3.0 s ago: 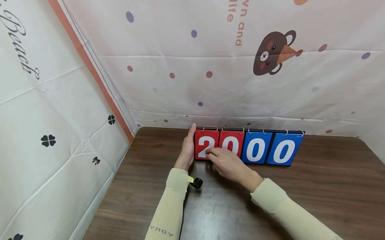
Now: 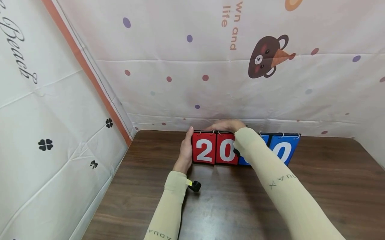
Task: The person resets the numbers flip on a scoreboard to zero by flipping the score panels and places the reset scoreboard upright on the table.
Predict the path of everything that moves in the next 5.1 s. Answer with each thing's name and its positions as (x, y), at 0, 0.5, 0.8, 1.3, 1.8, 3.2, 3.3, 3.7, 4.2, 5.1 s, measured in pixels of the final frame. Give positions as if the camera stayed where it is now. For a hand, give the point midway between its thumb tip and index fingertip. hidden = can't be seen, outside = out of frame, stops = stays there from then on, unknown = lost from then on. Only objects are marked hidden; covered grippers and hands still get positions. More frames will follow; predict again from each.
red number 1 card: hidden hidden hidden (203, 126) (203, 117) (199, 147) (201, 148) stops

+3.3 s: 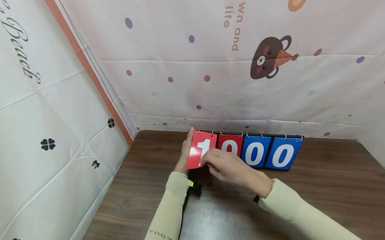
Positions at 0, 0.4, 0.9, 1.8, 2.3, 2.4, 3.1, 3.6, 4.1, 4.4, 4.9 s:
right hand: (205, 168) (209, 169) (208, 167) (204, 152) (203, 121) (203, 120) (205, 129) (210, 131) (208, 131) (202, 130) (206, 123)

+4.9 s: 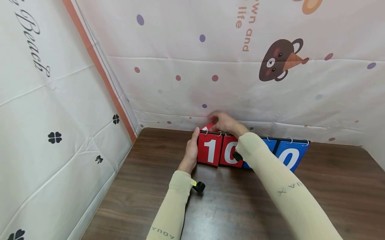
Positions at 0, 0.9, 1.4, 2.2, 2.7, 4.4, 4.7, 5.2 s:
red number 0 card: (208, 126) (209, 113) (208, 135) (213, 153) (214, 153) (231, 171) stops
left hand: (203, 132) (203, 132) (203, 133) (203, 135) (203, 135) (193, 124) (228, 111) (235, 117)
right hand: (211, 123) (213, 99) (210, 138) (214, 174) (213, 172) (236, 135) (250, 108) (248, 117)

